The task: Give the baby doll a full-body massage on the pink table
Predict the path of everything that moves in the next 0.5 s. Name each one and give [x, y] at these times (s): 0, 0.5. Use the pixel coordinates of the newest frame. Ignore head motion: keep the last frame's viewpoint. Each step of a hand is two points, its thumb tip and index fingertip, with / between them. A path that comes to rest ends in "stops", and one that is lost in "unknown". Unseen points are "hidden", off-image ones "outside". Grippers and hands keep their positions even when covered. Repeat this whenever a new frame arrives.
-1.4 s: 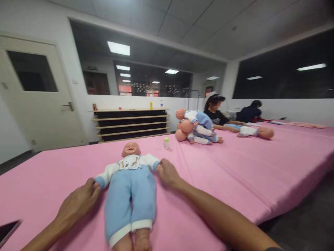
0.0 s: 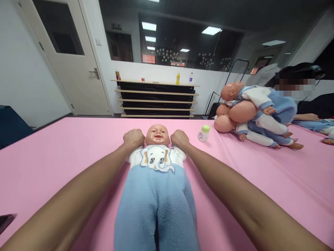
left hand: [142, 138]/[140, 138] [131, 138]/[124, 137]
right hand: [175, 137]/[176, 138] [192, 140]/[192, 136]

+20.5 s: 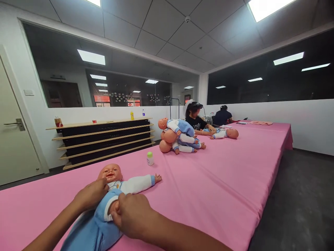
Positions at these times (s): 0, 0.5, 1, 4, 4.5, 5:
baby doll in blue and white elephant onesie: [100, 209] [101, 212] [103, 217] [98, 217] [103, 216] [106, 215]
right hand: [114, 213]/[122, 203] [120, 225]/[128, 214] outside [134, 225]/[139, 226] unknown

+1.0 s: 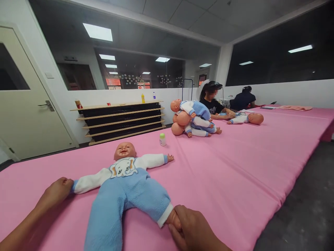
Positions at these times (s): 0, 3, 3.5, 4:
left hand: [72, 181]/[70, 189] [99, 159]/[98, 165] unknown
right hand: [176, 225]/[177, 224] [152, 196]/[156, 198] unknown

